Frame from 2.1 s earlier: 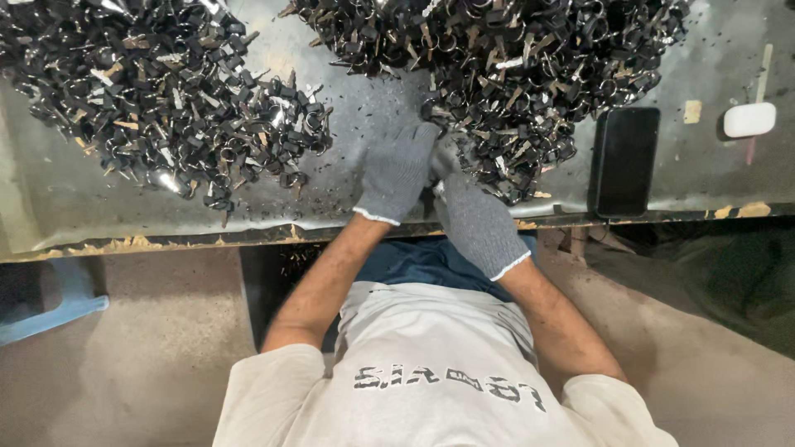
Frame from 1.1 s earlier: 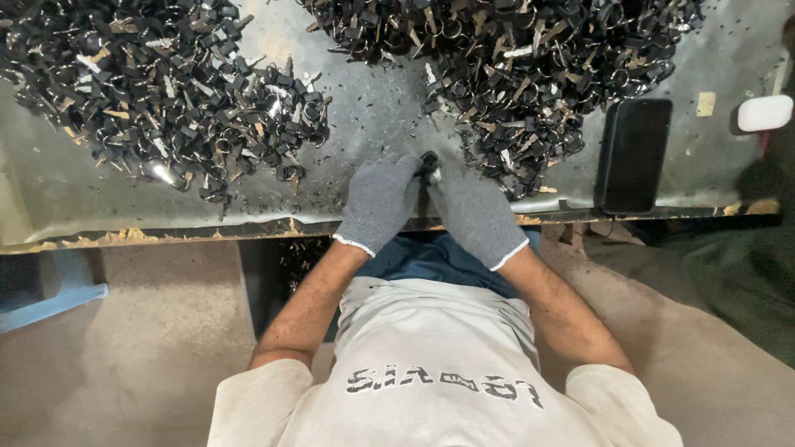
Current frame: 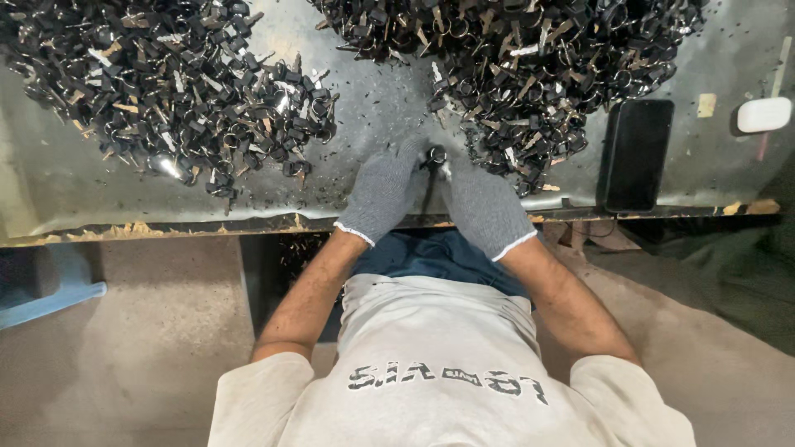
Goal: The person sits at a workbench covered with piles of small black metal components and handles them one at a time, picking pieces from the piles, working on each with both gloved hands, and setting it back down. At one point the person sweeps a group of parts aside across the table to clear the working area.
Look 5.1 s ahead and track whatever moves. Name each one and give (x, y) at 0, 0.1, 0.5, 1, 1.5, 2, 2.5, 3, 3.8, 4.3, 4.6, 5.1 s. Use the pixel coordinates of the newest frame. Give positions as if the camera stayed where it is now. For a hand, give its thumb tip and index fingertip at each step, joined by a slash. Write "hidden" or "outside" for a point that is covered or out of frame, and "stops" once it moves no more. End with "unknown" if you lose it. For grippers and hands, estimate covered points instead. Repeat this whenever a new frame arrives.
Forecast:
small metal trimming tool: (443, 170) (461, 156) (444, 169) (435, 181) (442, 183) (439, 184) (465, 171) (463, 176) (440, 190) (430, 201) (448, 180) (439, 177)
black-headed keys on a ring: (435, 156) (432, 158) (434, 160) (435, 163) (437, 165) (435, 170) (437, 167) (433, 169) (415, 152) hidden hidden hidden
left hand: (420, 178)/(422, 144) (416, 181)/(423, 158) (417, 188)/(424, 166) (418, 189)/(428, 162) (416, 186)/(415, 175) (422, 195)/(417, 193) (423, 187)/(416, 183) (420, 194)/(414, 186) (413, 168)/(403, 142) (428, 154)/(435, 124) (425, 179)/(423, 163) (422, 189)/(425, 176)
right hand: (452, 183)/(463, 156) (458, 170)/(477, 163) (437, 191)/(447, 164) (444, 190)/(450, 182) (442, 196)/(455, 166) (433, 205)/(444, 188) (445, 186)/(469, 154) (448, 179)/(470, 151) (438, 204)/(452, 169) (431, 219)/(434, 171) (446, 193)/(461, 172) (452, 185)/(457, 178)

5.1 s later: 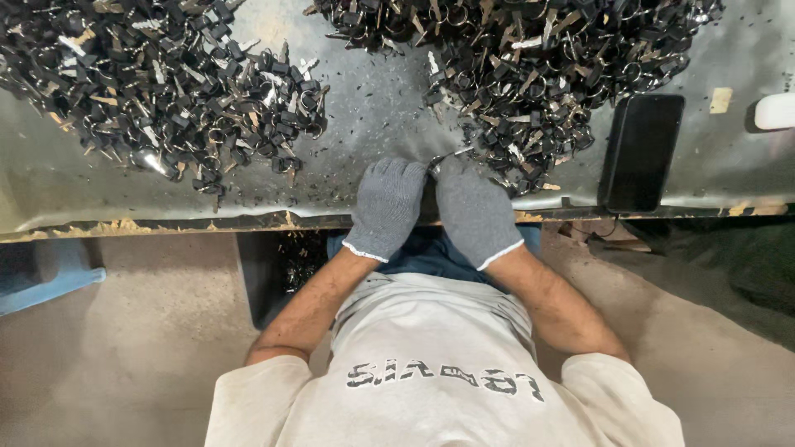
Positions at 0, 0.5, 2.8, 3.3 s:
small metal trimming tool: (436, 170) (440, 160) (461, 180) (463, 183)
heap of black-headed keys: (154, 81) (154, 81) hidden (99, 113)
left hand: (418, 183)/(421, 170) (413, 173)/(411, 148) unknown
right hand: (449, 179)/(454, 171) (430, 184)/(442, 179) (455, 189)/(473, 183) (457, 190)/(473, 176)

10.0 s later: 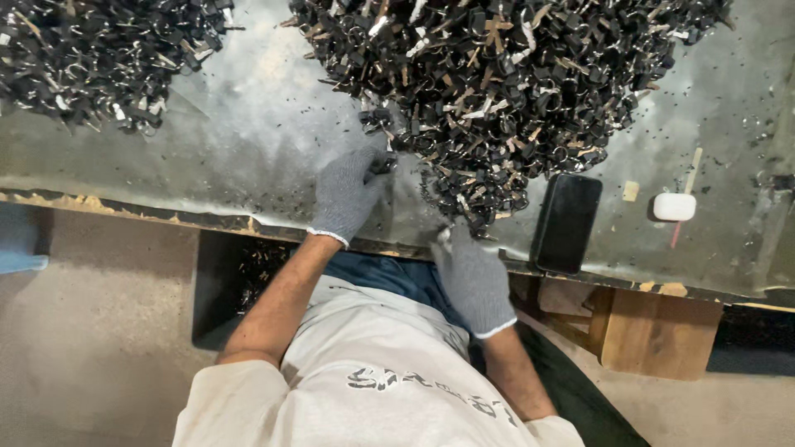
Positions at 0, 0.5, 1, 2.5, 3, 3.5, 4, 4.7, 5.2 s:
small metal trimming tool: (445, 235) (407, 212) (403, 196) (392, 209) (388, 234) (372, 240) (393, 211) (398, 215) (401, 217)
black-headed keys on a ring: (384, 164) (389, 172) (402, 181) (395, 198) hidden hidden hidden hidden hidden
black-headed keys on a ring: hidden hidden hidden hidden (383, 184) (381, 202) (390, 190) stops
left hand: (389, 177)/(381, 154) (388, 192)/(386, 175) (385, 204)/(388, 192) (376, 216)/(373, 209) (376, 191)/(377, 169) (368, 198)/(396, 176) (377, 205)/(379, 191) (374, 206)/(375, 199) (371, 206)/(375, 171)
right hand: (430, 248)/(450, 229) (403, 223)/(423, 202) (403, 212)/(415, 197) (396, 219)/(410, 196) (386, 253)/(402, 215) (368, 250)/(383, 240) (391, 227)/(409, 203) (407, 214)/(414, 203) (402, 228)/(416, 213)

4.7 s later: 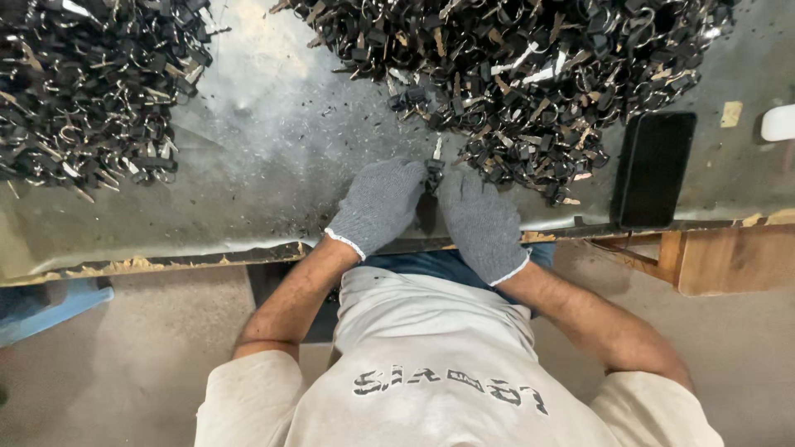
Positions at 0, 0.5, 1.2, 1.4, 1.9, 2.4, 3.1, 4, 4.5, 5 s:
small metal trimming tool: (445, 191) (448, 192) (440, 180) (441, 181) (445, 183) (430, 195) (431, 207) (447, 177) hidden hidden
left hand: (416, 188)/(416, 180) (415, 190)/(411, 151) (418, 196)/(422, 167) (413, 200)/(423, 173) (416, 193)/(416, 165) (420, 205)/(415, 204) (431, 159)/(422, 148) (418, 192)/(419, 174) (416, 196)/(429, 165) (416, 192)/(412, 183)
right hand: (455, 191)/(462, 177) (452, 205)/(463, 184) (440, 195)/(454, 187) (449, 202)/(455, 186) (441, 195)/(454, 170) (438, 201)/(450, 199) (436, 218)/(443, 191) (440, 193)/(454, 162) (441, 194)/(451, 180) (447, 197)/(459, 182)

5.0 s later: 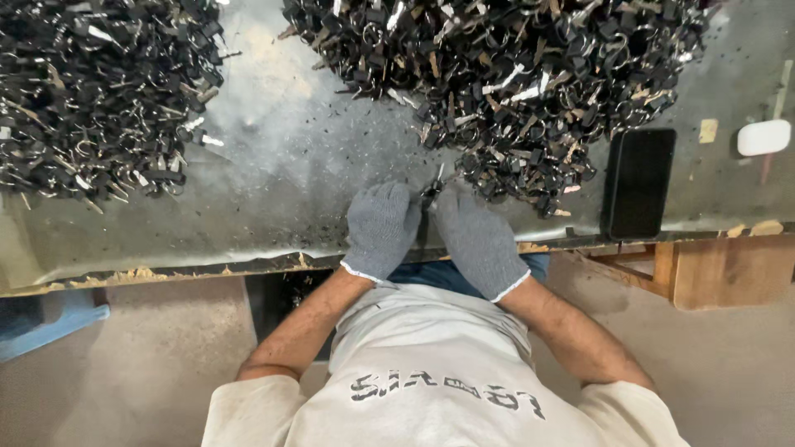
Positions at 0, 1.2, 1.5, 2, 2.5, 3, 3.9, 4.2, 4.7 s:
black-headed keys on a ring: hidden (428, 185) (427, 174) (423, 163) (427, 177) (432, 175) (434, 184) (437, 179) (437, 175)
left hand: (413, 207)/(410, 197) (411, 206)/(416, 181) (408, 202)/(415, 176) (409, 183)/(414, 165) (414, 190)/(423, 169) (419, 190)/(419, 176) (416, 213)/(422, 190) (421, 206)/(423, 186) (414, 209)/(427, 185)
right hand: (444, 211)/(455, 197) (442, 198)/(452, 200) (440, 190)/(446, 189) (439, 184)/(446, 174) (439, 197)/(447, 182) (448, 201)/(456, 190) (445, 206)/(455, 201) (445, 205)/(457, 191) (428, 223)/(437, 195)

